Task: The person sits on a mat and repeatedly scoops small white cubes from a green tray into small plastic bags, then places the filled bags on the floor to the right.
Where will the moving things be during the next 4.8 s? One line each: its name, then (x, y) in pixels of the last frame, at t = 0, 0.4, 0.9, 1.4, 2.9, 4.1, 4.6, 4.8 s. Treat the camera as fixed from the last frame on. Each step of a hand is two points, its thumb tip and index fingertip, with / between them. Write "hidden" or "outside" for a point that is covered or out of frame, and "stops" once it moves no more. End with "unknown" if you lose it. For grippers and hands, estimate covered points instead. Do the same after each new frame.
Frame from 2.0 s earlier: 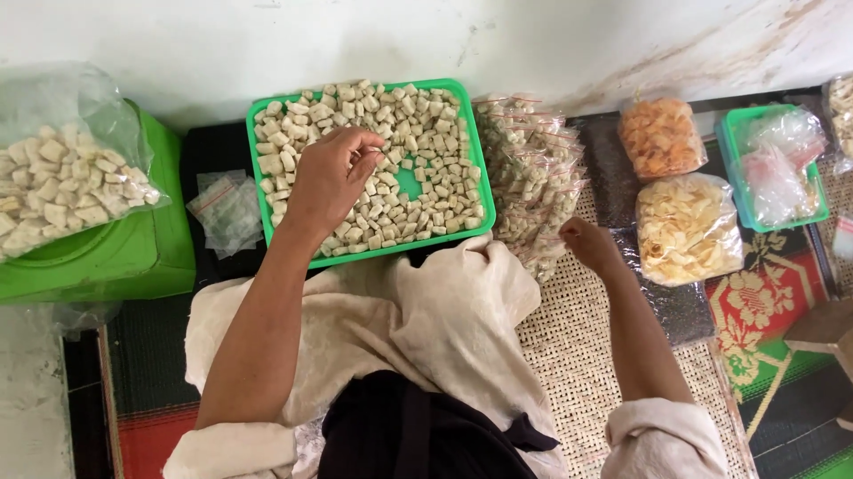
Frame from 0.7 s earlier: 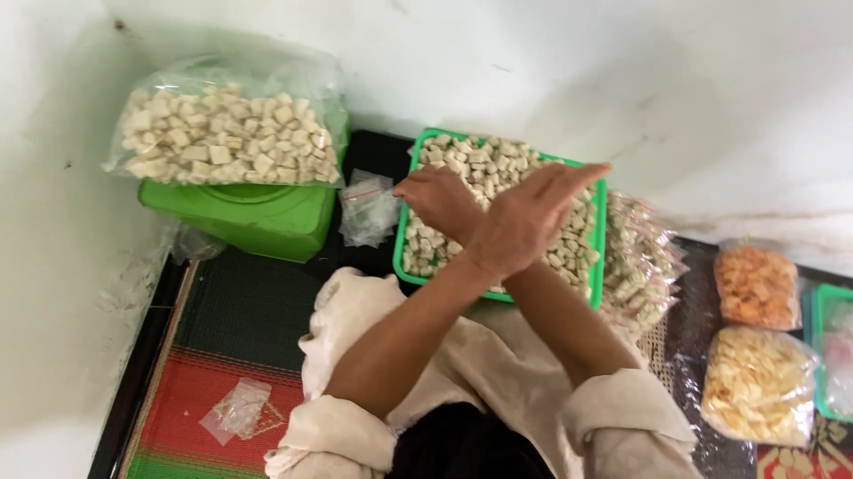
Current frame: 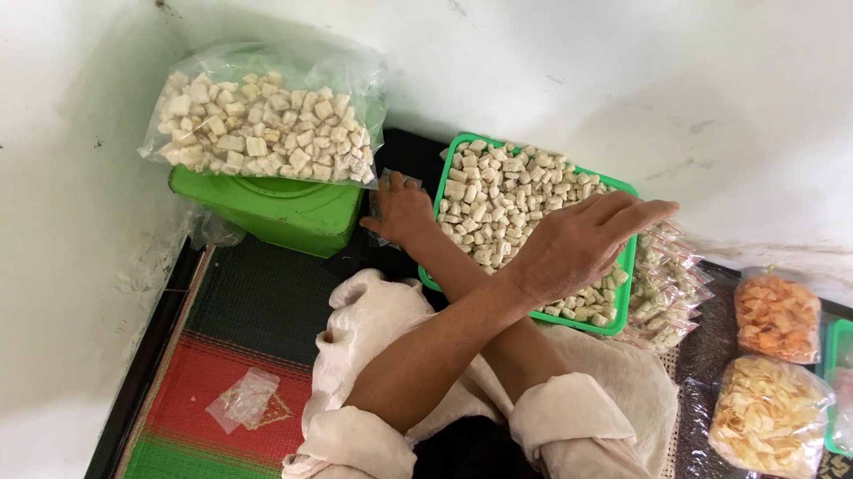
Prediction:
small clear zip bag: hidden hidden hidden (387, 191) (387, 190) hidden (552, 247) (564, 249)
left hand: (628, 223)/(670, 207) (624, 222)/(663, 212) (618, 221)/(654, 209) (619, 223)/(651, 217) (616, 228)/(648, 222) (576, 209)/(600, 139) (558, 234)/(560, 233) (566, 253)/(562, 249)
right hand: (360, 221)/(382, 183) (369, 217)/(384, 181) (379, 207)/(387, 183) (388, 197)/(393, 194) (394, 195)/(395, 193) (529, 211)/(541, 201) (571, 250)/(576, 226) (592, 248)/(591, 229)

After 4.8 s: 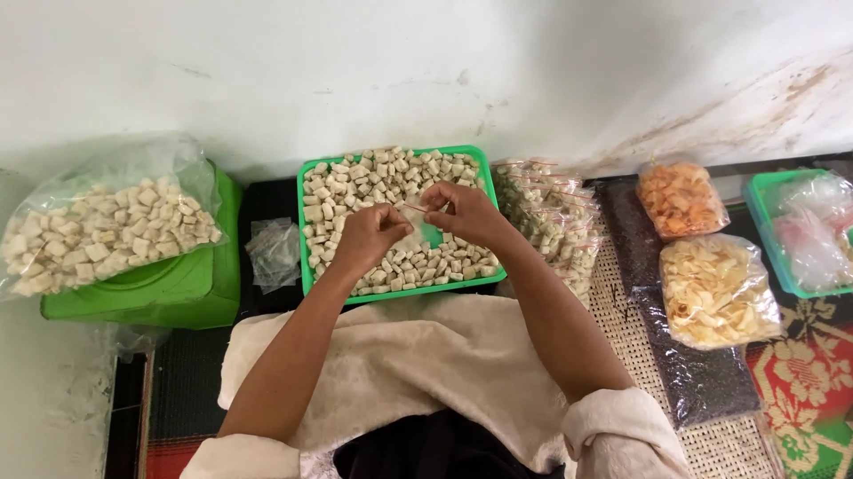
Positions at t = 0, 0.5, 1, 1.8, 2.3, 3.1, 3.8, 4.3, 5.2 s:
small clear zip bag: (409, 228) (416, 222) (404, 222) (415, 239) (415, 237) (376, 195) (396, 209) (408, 214) (409, 210)
left hand: (413, 230)/(411, 228) (424, 233)/(415, 230) (419, 231)/(403, 231) (410, 247)/(412, 237) (402, 239)/(405, 232) (356, 195)/(356, 196) (377, 207)/(376, 208) (390, 222)/(395, 218) (383, 221)/(391, 216)
right hand: (430, 217)/(424, 201) (435, 221)/(425, 196) (422, 227)/(407, 216) (423, 239)/(420, 236) (422, 227)/(423, 228) (401, 260)/(380, 240) (436, 221)/(431, 216) (419, 203)/(405, 188) (436, 199)/(417, 189)

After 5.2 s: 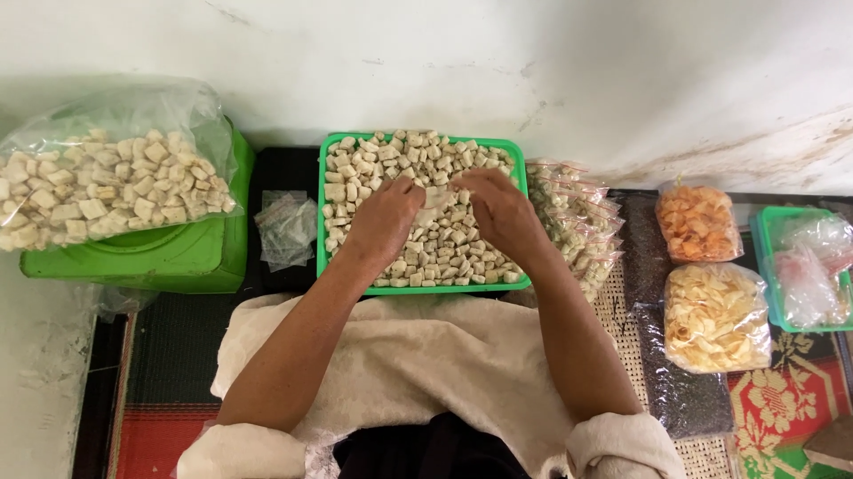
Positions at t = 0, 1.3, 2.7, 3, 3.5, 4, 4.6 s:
right hand: (472, 198)/(452, 184) (461, 196)/(452, 179) (460, 230)/(448, 219) (455, 223)/(453, 215) (454, 198)/(450, 183) (457, 200)/(446, 197) (464, 228)/(461, 218)

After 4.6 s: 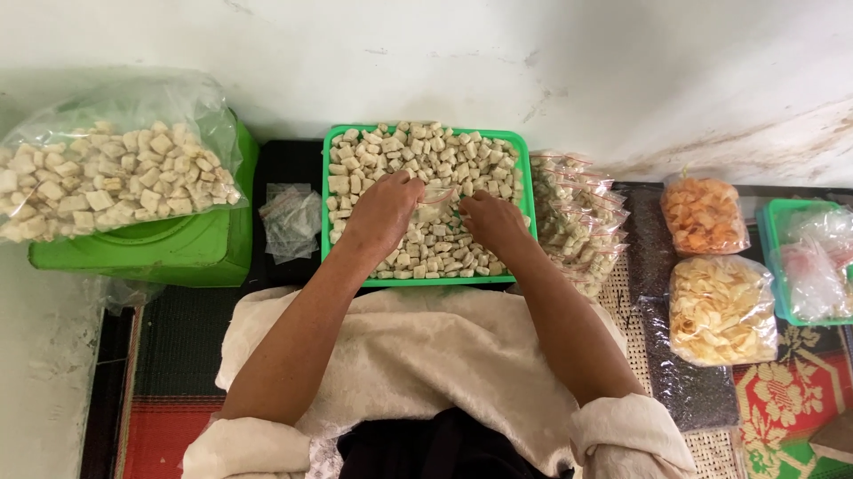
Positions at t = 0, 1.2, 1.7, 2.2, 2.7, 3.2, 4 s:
left hand: (409, 204)/(416, 204) (428, 208)/(428, 204) (435, 198)/(427, 203) (432, 193)/(428, 198) (421, 191)/(416, 195) (416, 194)/(411, 197) (429, 213)/(433, 208)
right hand: (467, 220)/(465, 210) (463, 203)/(462, 161) (470, 205)/(466, 196) (463, 214)/(464, 196) (474, 199)/(469, 179) (460, 217)/(460, 207) (457, 195)/(448, 187)

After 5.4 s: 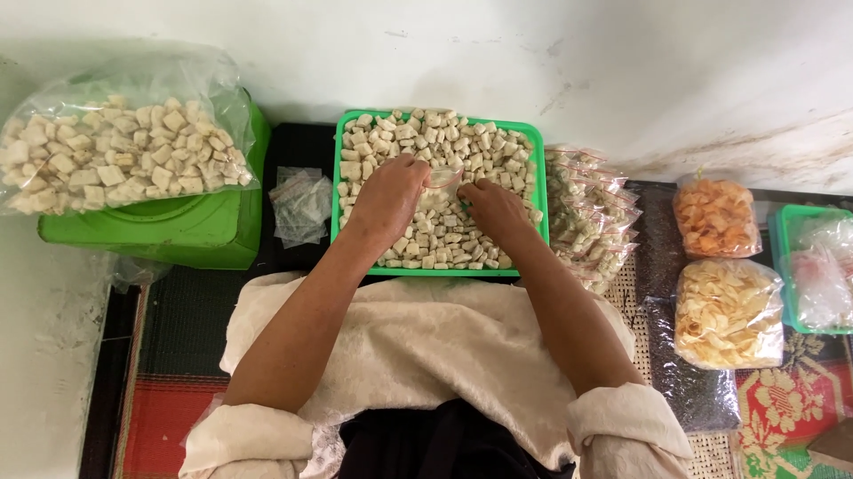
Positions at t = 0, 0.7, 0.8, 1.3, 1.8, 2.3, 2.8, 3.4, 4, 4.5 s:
small clear zip bag: (440, 192) (444, 194) (445, 195) (449, 193) (453, 201) (450, 209) (449, 198) stops
left hand: (421, 188)/(423, 188) (425, 193)/(427, 194) (426, 194)/(426, 193) (428, 198)/(430, 194) (435, 206)/(440, 198) (435, 204)/(439, 198) (428, 196)/(432, 193) stops
right hand: (469, 205)/(463, 191) (470, 206)/(466, 191) (465, 207)/(467, 195) (481, 170)/(481, 148) (465, 185)/(457, 176) (480, 194)/(454, 197) (480, 196)/(467, 188) (459, 219)/(466, 210) (469, 179)/(468, 168) (484, 167)/(473, 159)

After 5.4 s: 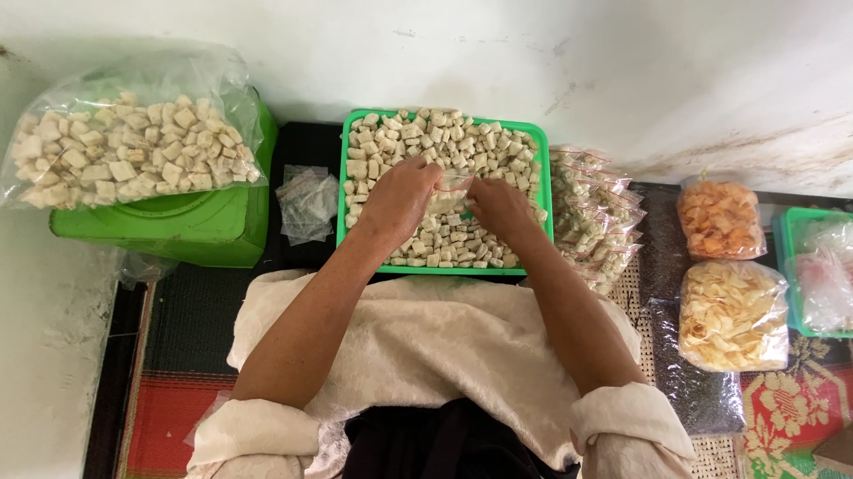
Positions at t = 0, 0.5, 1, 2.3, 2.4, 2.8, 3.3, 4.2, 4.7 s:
right hand: (469, 208)/(473, 198) (468, 187)/(461, 176) (486, 181)/(462, 189) (467, 177)/(464, 162) (464, 183)/(458, 170) (490, 169)/(481, 161) (485, 204)/(473, 194) (469, 205)/(469, 193) (474, 192)/(473, 190)

